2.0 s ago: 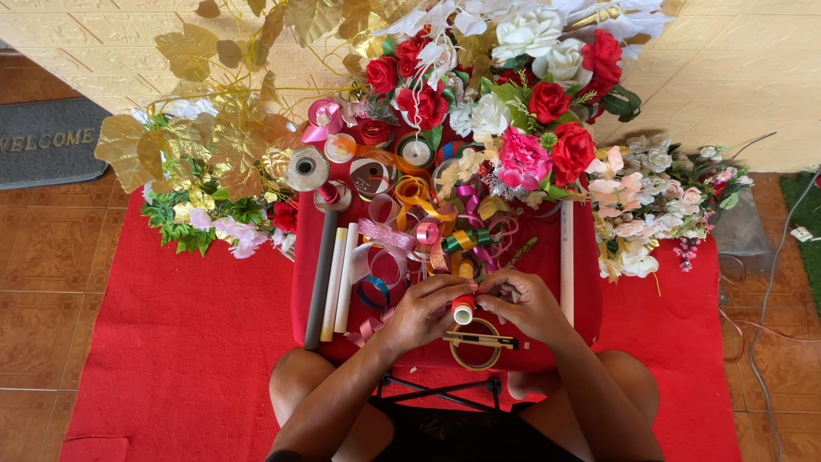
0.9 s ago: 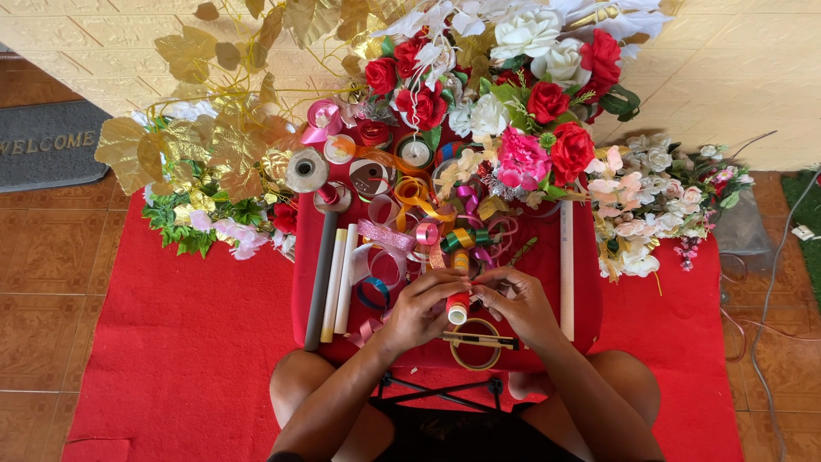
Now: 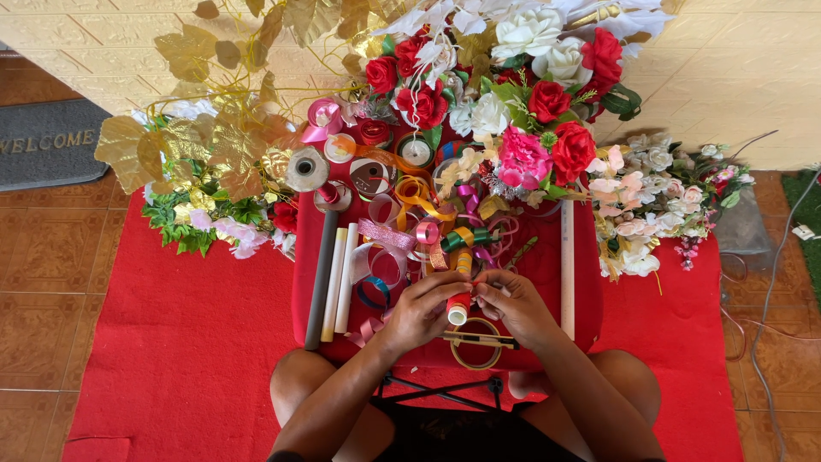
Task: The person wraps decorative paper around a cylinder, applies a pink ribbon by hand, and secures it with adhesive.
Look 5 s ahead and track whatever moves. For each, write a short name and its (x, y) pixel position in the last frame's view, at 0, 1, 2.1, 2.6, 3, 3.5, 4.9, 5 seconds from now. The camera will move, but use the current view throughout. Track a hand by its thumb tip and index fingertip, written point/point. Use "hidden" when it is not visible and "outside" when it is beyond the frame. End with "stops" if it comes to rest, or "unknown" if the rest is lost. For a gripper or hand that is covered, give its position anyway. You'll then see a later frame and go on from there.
tube wrapped in gold, green and red ribbon: (460, 290) (460, 288) (457, 286) (458, 289) (454, 288) (458, 287) (560, 280) (560, 279)
left hand: (467, 307)/(471, 287) (466, 308)/(470, 287) (463, 298)/(465, 270) (463, 305)/(468, 279) (457, 298)/(460, 273) (461, 298)/(460, 268) (528, 289)/(530, 279) (532, 287)/(533, 276)
right hand: (478, 287)/(473, 285) (472, 289)/(471, 281) (472, 291)/(470, 284) (475, 290)/(469, 284) (477, 299)/(474, 293) (464, 308)/(464, 301) (549, 302)/(567, 295) (548, 299)/(567, 292)

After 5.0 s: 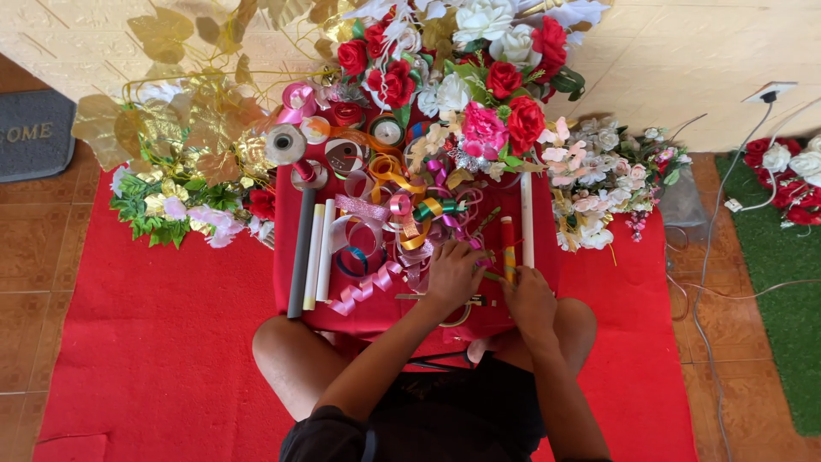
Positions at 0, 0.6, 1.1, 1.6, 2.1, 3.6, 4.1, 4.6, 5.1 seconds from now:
tube wrapped in gold, green and red ribbon: (509, 259) (499, 274) (499, 274) (499, 274) (499, 274) (456, 306) (437, 288) (444, 266) (465, 264)
left hand: (484, 268)/(483, 258) (496, 262)/(484, 256) (489, 261)/(483, 262) (485, 261)/(485, 256) (482, 256)/(482, 257) (429, 312)/(427, 285) (400, 305)/(400, 287) (405, 308)/(409, 294) (443, 330)/(441, 312)
right hand: (501, 279)/(518, 271) (511, 250)/(509, 241) (507, 254)/(510, 250) (514, 255)/(511, 250) (516, 256)/(513, 252) (461, 320)/(458, 297) (454, 290)/(442, 284) (459, 289)/(484, 267) (439, 309)/(435, 293)

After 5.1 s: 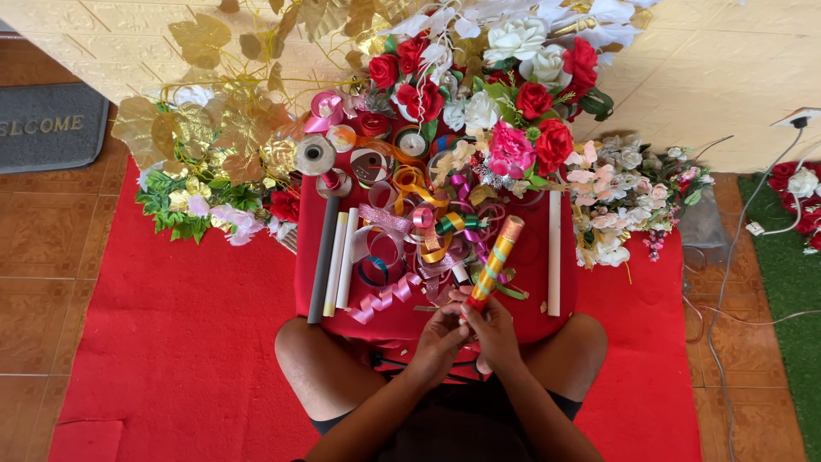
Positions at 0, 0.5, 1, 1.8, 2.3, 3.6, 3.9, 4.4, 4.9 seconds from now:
tube wrapped in gold, green and red ribbon: (494, 264) (452, 293) (431, 299) (473, 278) (561, 247) (548, 241) stops
left hand: (465, 328)/(464, 310) (437, 305)/(449, 288) (428, 301)/(437, 296) (435, 283)/(453, 272) (428, 298)/(441, 291) (432, 304)/(442, 298) (432, 306)/(442, 300) (432, 306)/(442, 300) (423, 302)/(433, 294)
right hand: (463, 307)/(459, 290) (449, 344)/(444, 344) (441, 340)/(423, 321) (463, 323)/(457, 310) (546, 280)/(552, 277) (534, 274)/(578, 255) (538, 272)/(577, 249) (544, 272)/(577, 252) (545, 264)/(582, 254)

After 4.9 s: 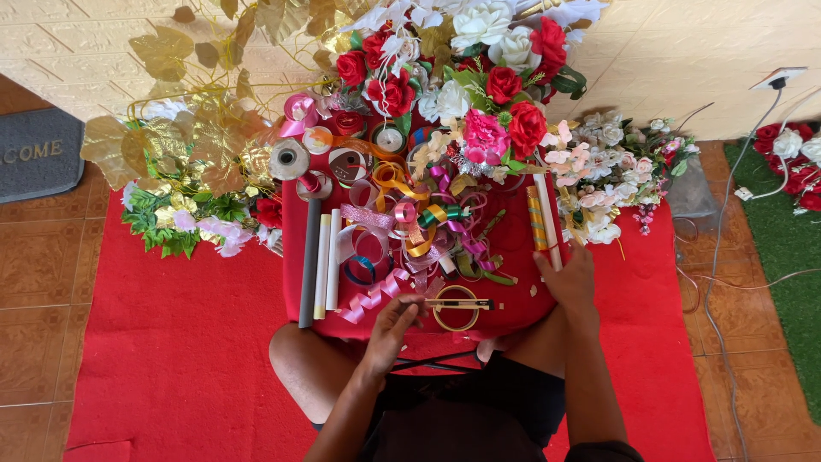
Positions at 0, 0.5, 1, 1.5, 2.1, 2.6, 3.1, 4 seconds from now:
white tube with yellowish taped ends: (322, 267) (322, 267) (322, 267) (322, 267) (319, 265) (319, 267) (316, 267) (350, 350)
left hand: (413, 307)/(423, 298) (337, 286)/(338, 277) (317, 287)/(312, 280) (329, 296)/(319, 291) (336, 291)/(324, 294) (324, 298)/(311, 296) (315, 295)/(305, 293) (348, 324)/(351, 298)
right hand: (535, 256)/(571, 243) (530, 280)/(532, 275) (510, 282)/(509, 281) (516, 285)/(501, 293) (518, 287)/(499, 296) (519, 288)/(498, 297) (519, 288)/(499, 297) (483, 263)/(484, 242)

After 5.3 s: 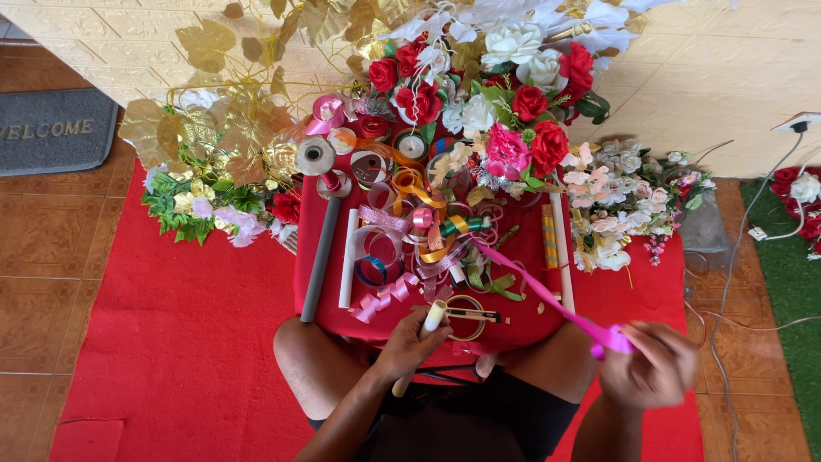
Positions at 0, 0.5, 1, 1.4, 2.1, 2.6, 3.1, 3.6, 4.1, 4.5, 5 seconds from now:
white tube with yellowish taped ends: (419, 346) (421, 343) (430, 342) (430, 349) (432, 350) (431, 357) (436, 354) (430, 350) stops
magenta satin ribbon: (564, 309) (558, 334) (464, 319) (479, 319) (485, 321) (476, 308) (468, 327) (462, 331) stops
left hand: (450, 330)/(449, 326) (452, 330)/(452, 322) (462, 336)/(457, 335) (463, 348)/(457, 350) (466, 342)/(462, 345) (444, 328)/(453, 301) (456, 331)/(450, 291) (452, 328)/(443, 296) (452, 330)/(440, 304) (451, 331)/(452, 307) (449, 331)/(453, 303)
right hand: (615, 323)/(630, 328) (569, 319)/(569, 308) (475, 309)/(467, 303) (499, 291)/(491, 281) (510, 306)/(501, 290) (497, 306)/(497, 297) (473, 316)/(474, 304) (456, 313)/(460, 305) stops

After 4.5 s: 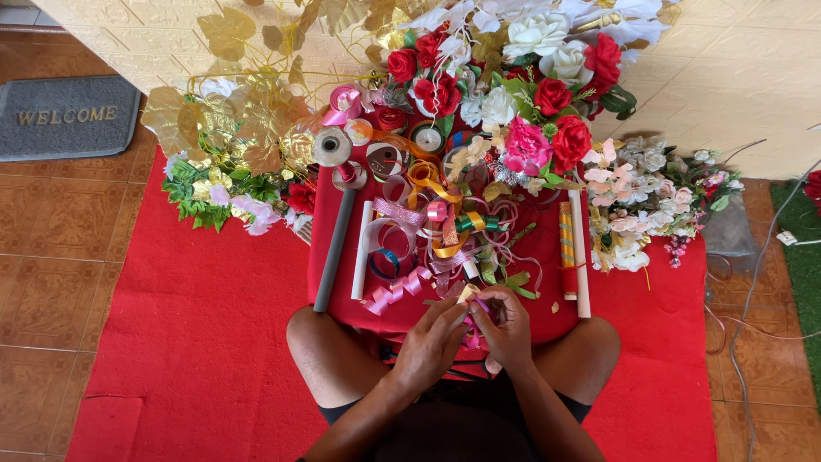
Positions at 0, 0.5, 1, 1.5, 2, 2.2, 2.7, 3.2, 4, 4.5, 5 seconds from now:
white tube with yellowish taped ends: (443, 343) (442, 344) (442, 345) (440, 346) (438, 347) (437, 344) (426, 337) (423, 336) (431, 335) (435, 349) (437, 349)
magenta satin ribbon: (476, 327) (474, 326) (474, 327) (471, 328) (470, 328) (473, 322) (464, 324) (467, 329) (466, 321) (464, 312) (462, 307)
left hand: (465, 328)/(466, 303) (463, 328)/(467, 299) (462, 328)/(465, 296) (459, 326)/(462, 292) (459, 326)/(455, 285) (456, 324)/(457, 289) (447, 321)/(460, 296) (443, 318)/(463, 295) (452, 319)/(452, 287) (457, 327)/(457, 291) (456, 325)/(457, 289)
right hand: (473, 306)/(477, 299) (473, 306)/(475, 301) (471, 307)/(473, 301) (469, 308)/(471, 301) (466, 309)/(468, 302) (469, 312)/(473, 299) (470, 311)/(467, 302) (469, 307)/(468, 295) (468, 309)/(464, 304) (466, 311)/(466, 316) (467, 311)/(464, 314)

